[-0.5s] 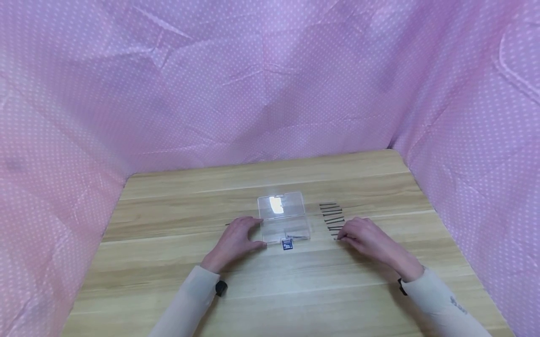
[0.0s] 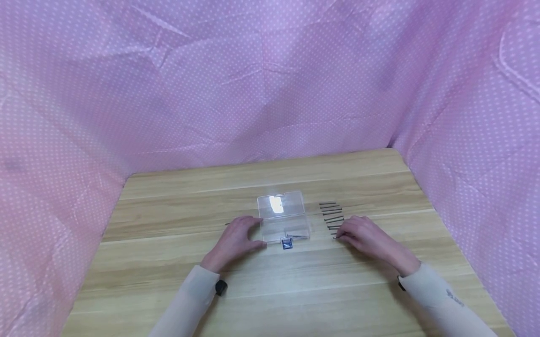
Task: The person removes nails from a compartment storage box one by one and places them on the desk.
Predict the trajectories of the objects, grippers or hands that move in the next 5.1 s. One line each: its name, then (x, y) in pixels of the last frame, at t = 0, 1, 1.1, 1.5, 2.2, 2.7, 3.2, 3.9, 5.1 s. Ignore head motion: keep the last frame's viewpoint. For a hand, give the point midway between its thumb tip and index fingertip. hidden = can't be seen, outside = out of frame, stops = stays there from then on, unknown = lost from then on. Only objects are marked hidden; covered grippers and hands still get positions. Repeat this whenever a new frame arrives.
right hand: (339, 240) (337, 240) (338, 240) (338, 241) (327, 231) (313, 229) (300, 234) (293, 237) (292, 238)

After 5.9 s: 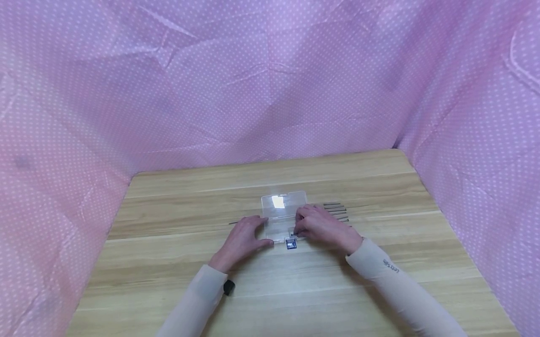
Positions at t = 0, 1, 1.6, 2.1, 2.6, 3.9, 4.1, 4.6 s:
dark metal nail: hidden hidden (300, 234) (301, 230) (308, 227) (329, 203) (332, 200) (334, 196)
right hand: (295, 238) (295, 239) (296, 237) (297, 234) (304, 232) (326, 207) (328, 203) (329, 199)

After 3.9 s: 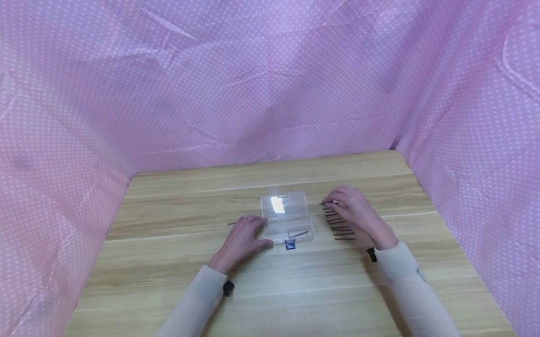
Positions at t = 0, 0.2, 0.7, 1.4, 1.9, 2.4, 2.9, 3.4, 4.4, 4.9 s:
right hand: (324, 207) (327, 204) (328, 199) (326, 198) (326, 201) (325, 201) (327, 201) (327, 200) (317, 215) (308, 226)

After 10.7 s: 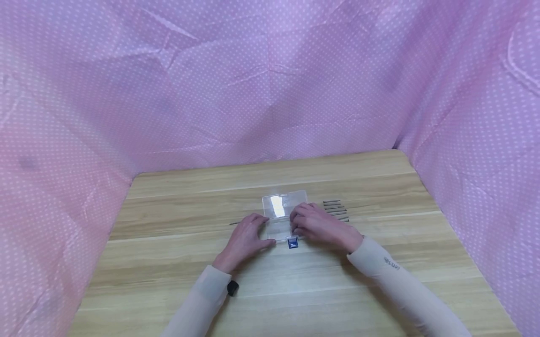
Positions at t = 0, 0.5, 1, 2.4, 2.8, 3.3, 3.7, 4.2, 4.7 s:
dark metal nail: (300, 231) (299, 227) (307, 218) (330, 198) stops
right hand: (293, 234) (293, 231) (302, 223) (325, 201) stops

